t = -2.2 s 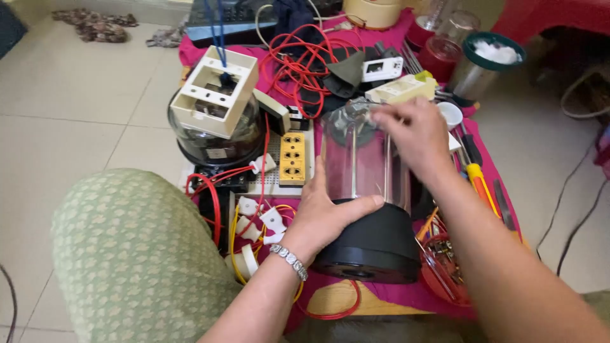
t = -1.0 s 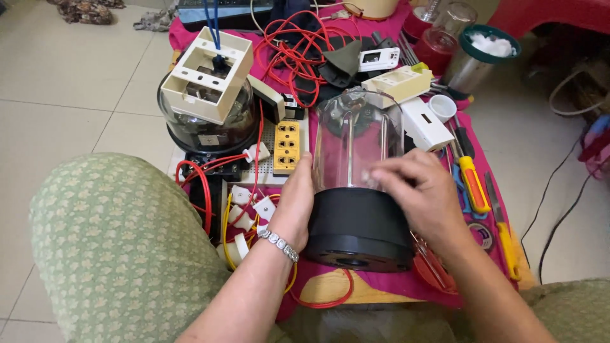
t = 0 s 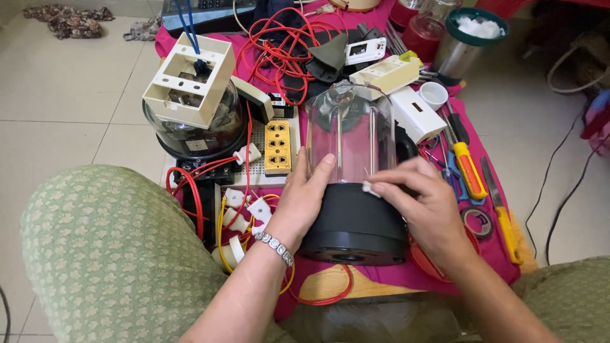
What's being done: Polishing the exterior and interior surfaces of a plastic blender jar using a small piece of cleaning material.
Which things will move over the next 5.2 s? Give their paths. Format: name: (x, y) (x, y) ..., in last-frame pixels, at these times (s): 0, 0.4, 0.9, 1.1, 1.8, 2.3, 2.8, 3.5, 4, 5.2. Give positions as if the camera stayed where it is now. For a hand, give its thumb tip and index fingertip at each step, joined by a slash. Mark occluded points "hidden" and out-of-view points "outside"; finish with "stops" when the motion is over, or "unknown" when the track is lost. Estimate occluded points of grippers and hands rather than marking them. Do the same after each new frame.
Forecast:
small white cotton piece: (368, 188) (350, 190) (386, 204) (372, 196) (388, 201) (381, 202) (381, 145) (387, 134) (388, 101) (372, 150)
left hand: (334, 153)/(303, 149) (335, 154)/(304, 150) (322, 152)/(304, 147) (323, 152)/(303, 147) (323, 160)/(306, 149) (321, 153)/(301, 151) (328, 154)/(307, 148) (369, 152)/(324, 116) (369, 150)/(322, 114) (341, 147)/(300, 120)
right hand: (375, 189)/(371, 178) (355, 191)/(353, 180) (392, 209)/(386, 197) (378, 200)/(373, 189) (398, 204)/(389, 200) (383, 204)/(380, 193) (386, 151)/(387, 141) (391, 138)/(396, 134) (391, 99)/(393, 95) (380, 153)/(380, 144)

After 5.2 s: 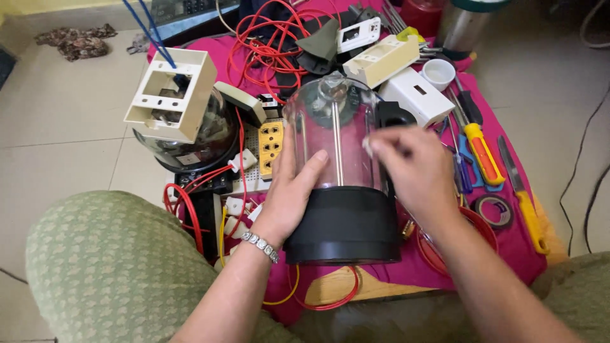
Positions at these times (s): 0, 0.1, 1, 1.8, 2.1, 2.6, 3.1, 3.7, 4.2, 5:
small white cotton piece: (367, 145) (369, 121) (350, 79) (354, 84) (341, 97) (349, 85) (347, 82) (350, 99) (372, 88) (351, 102)
right hand: (375, 148)/(375, 138) (374, 126)/(374, 117) (357, 80)/(360, 76) (359, 77)/(360, 77) (344, 101)/(346, 99) (355, 84)/(356, 84) (354, 84)/(355, 83) (356, 103)/(357, 102) (376, 89)/(377, 90) (357, 107)/(360, 100)

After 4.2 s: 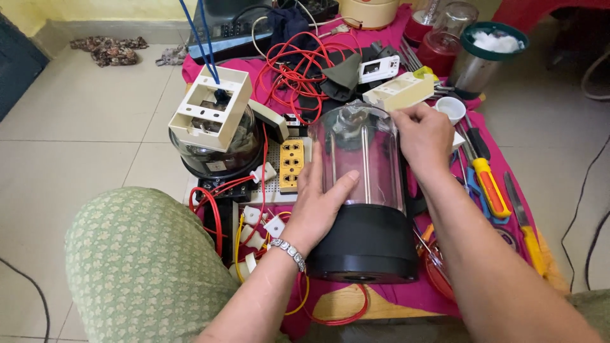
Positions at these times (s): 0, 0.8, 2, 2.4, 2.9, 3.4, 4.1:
small white cotton piece: (392, 115) (374, 127) (369, 109) (373, 112) (386, 145) (395, 148) (393, 156)
left hand: (358, 171)/(316, 141) (355, 169)/(314, 141) (356, 170)/(313, 142) (352, 170)/(311, 142) (353, 165)/(312, 141) (354, 162)/(314, 137) (347, 165)/(309, 140)
right hand: (396, 116)/(397, 117) (379, 131)/(382, 125) (376, 113)/(373, 112) (381, 115)/(379, 113) (392, 149)/(389, 145) (402, 153)/(400, 152) (399, 160)/(399, 158)

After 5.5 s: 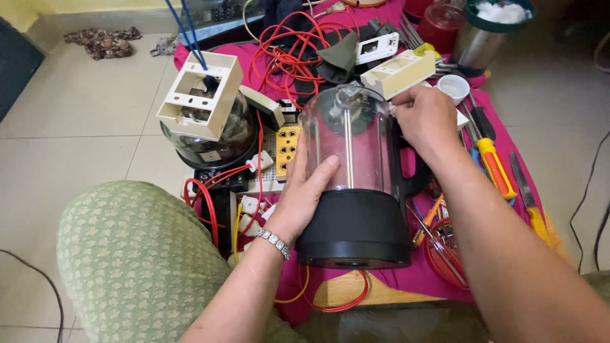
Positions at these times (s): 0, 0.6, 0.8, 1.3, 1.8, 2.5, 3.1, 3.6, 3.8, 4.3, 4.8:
small white cotton piece: (393, 109) (390, 114) (388, 124) (390, 112) (396, 114) (387, 117) (388, 132) (392, 138) (391, 150) (390, 145) (394, 181)
right hand: (401, 112)/(396, 103) (396, 115)/(393, 109) (395, 129)/(393, 126) (397, 116)/(395, 109) (405, 115)/(405, 109) (393, 122)/(392, 114) (396, 134)/(393, 128) (398, 138)/(397, 134) (398, 154)/(397, 147) (398, 145)/(399, 144) (397, 191)/(397, 183)

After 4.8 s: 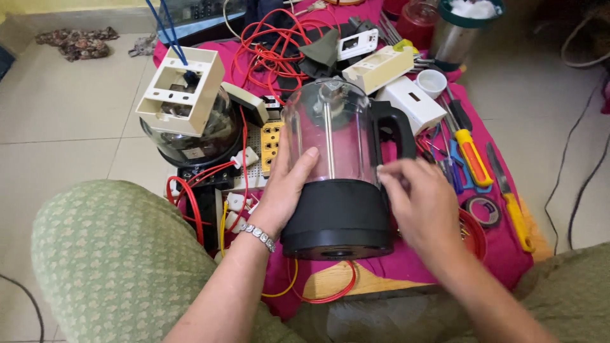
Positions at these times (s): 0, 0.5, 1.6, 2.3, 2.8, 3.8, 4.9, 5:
small white cotton piece: (379, 171) (376, 132) (360, 104) (372, 121) (371, 101) (374, 180) (349, 177) (332, 182)
right hand: (382, 182)/(383, 174) (380, 136)/(381, 132) (366, 113)/(363, 103) (377, 126)/(376, 120) (379, 102)/(376, 100) (380, 190)/(375, 181) (356, 179)/(351, 172) (347, 183)/(338, 179)

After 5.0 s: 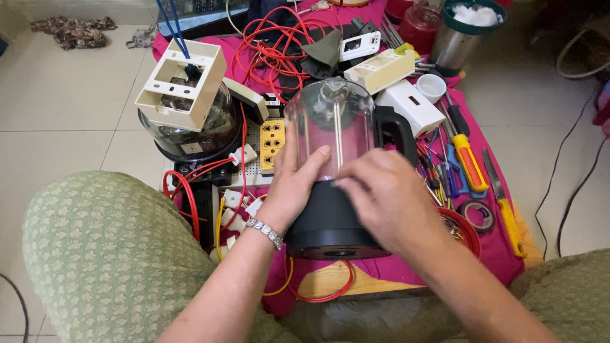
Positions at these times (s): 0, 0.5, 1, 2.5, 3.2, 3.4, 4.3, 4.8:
clear blender jar with black base and handle: (335, 169) (340, 165) (336, 167) (343, 168) (344, 166) (347, 163) (354, 171) (360, 165)
small white cotton piece: (335, 182) (391, 197) (355, 183) hidden hidden (395, 185) (395, 185) (400, 173)
left hand: (329, 145)/(290, 120) (333, 142)/(293, 117) (334, 144)/(294, 119) (292, 157)/(292, 143) (287, 141)/(292, 135) (327, 136)/(294, 126) (349, 167)/(320, 131) (351, 157)/(306, 142)
right hand: (349, 183)/(340, 179) (395, 208)/(391, 202) (359, 190)/(359, 186) (357, 186)/(366, 181) (364, 190)/(371, 184) (398, 192)/(400, 190) (399, 185)/(393, 183) (405, 182)/(403, 177)

